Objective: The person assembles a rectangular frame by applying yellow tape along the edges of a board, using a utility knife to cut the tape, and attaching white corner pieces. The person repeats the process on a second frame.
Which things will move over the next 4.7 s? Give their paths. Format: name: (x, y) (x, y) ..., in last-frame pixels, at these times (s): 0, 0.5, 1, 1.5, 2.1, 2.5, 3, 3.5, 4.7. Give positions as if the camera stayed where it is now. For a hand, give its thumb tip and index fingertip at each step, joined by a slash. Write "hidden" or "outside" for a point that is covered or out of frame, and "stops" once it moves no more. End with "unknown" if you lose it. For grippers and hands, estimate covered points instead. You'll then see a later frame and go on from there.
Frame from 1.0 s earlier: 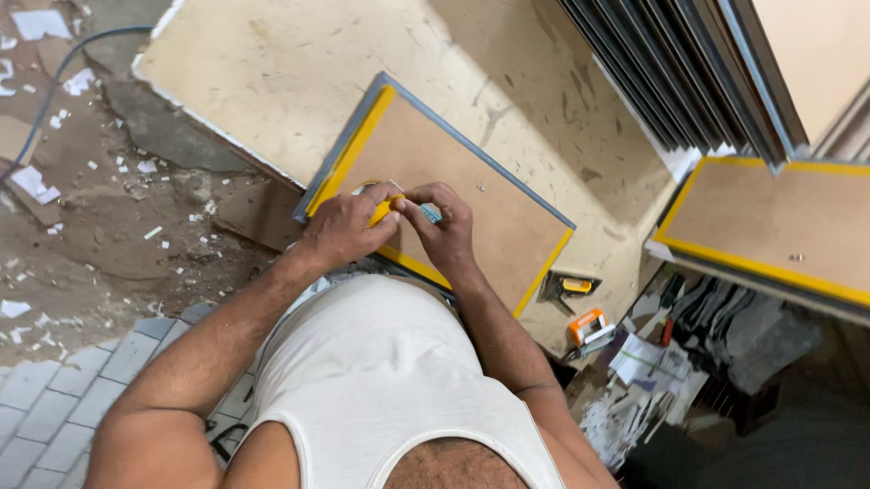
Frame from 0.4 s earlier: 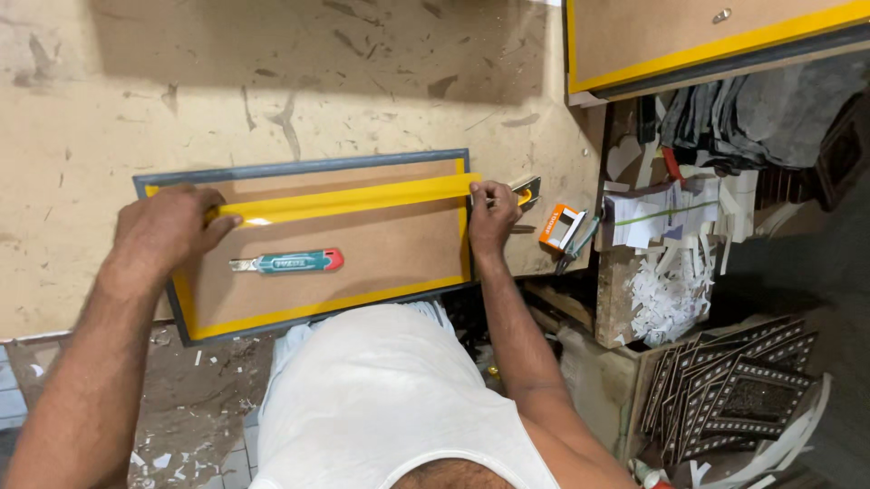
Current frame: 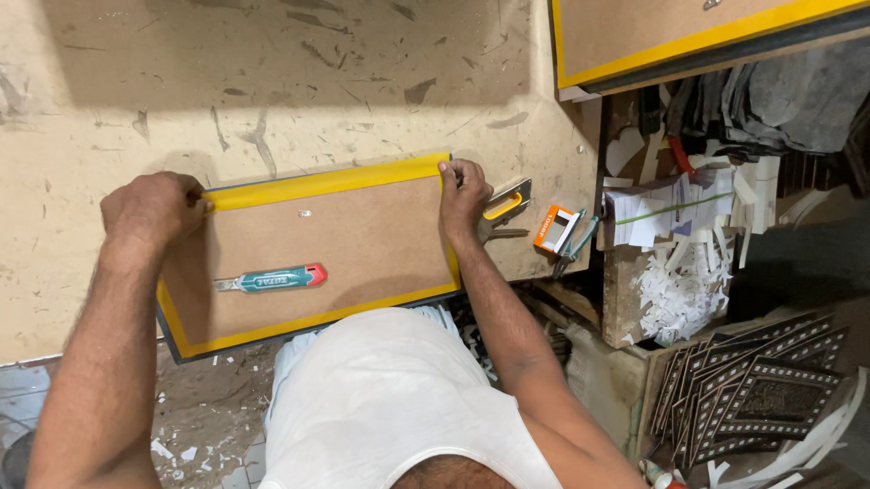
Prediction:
yellow tape roll: (200, 204) (204, 200) (210, 200) (71, 203) (99, 211) (105, 209) (123, 204) (112, 206) (14, 184)
teal and red utility knife: (275, 280) (275, 280) (275, 280) (275, 280) (275, 280) (275, 280) (275, 280) (221, 280) (208, 268)
left hand: (207, 210)/(196, 199) (206, 206)/(199, 198) (204, 204)/(198, 199) (99, 214)/(114, 187) (109, 227)/(120, 208) (110, 226)/(124, 211) (131, 220)/(129, 204) (123, 224)/(127, 206) (63, 186)/(59, 169)
right hand: (443, 161)/(449, 168) (442, 166)/(462, 157) (339, 217)/(385, 164) (368, 199)/(420, 157) (366, 195)/(418, 157) (361, 189)/(418, 157) (90, 298)/(112, 210) (189, 285)/(205, 276) (180, 256)/(179, 232)

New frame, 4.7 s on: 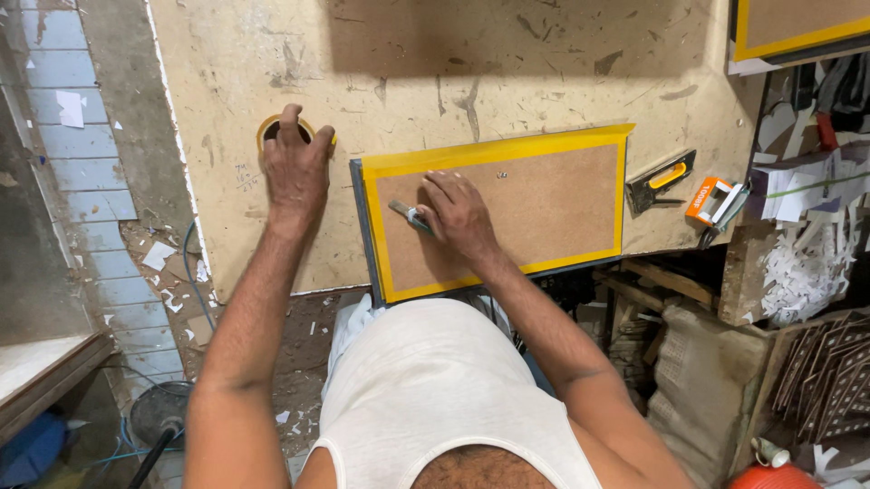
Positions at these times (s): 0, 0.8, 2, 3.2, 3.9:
rectangular frame with brown backing and yellow-taped edges: (495, 213) (497, 218) (500, 214) (473, 207) (578, 237)
left hand: (319, 144)/(322, 127) (399, 172)/(396, 166) (399, 167)/(394, 166) (525, 274)/(545, 230) (687, 225)/(690, 198)
right hand: (417, 208)/(422, 186) (604, 145)/(605, 134) (614, 144)/(622, 134) (793, 141)/(811, 126) (839, 128)/(844, 126)

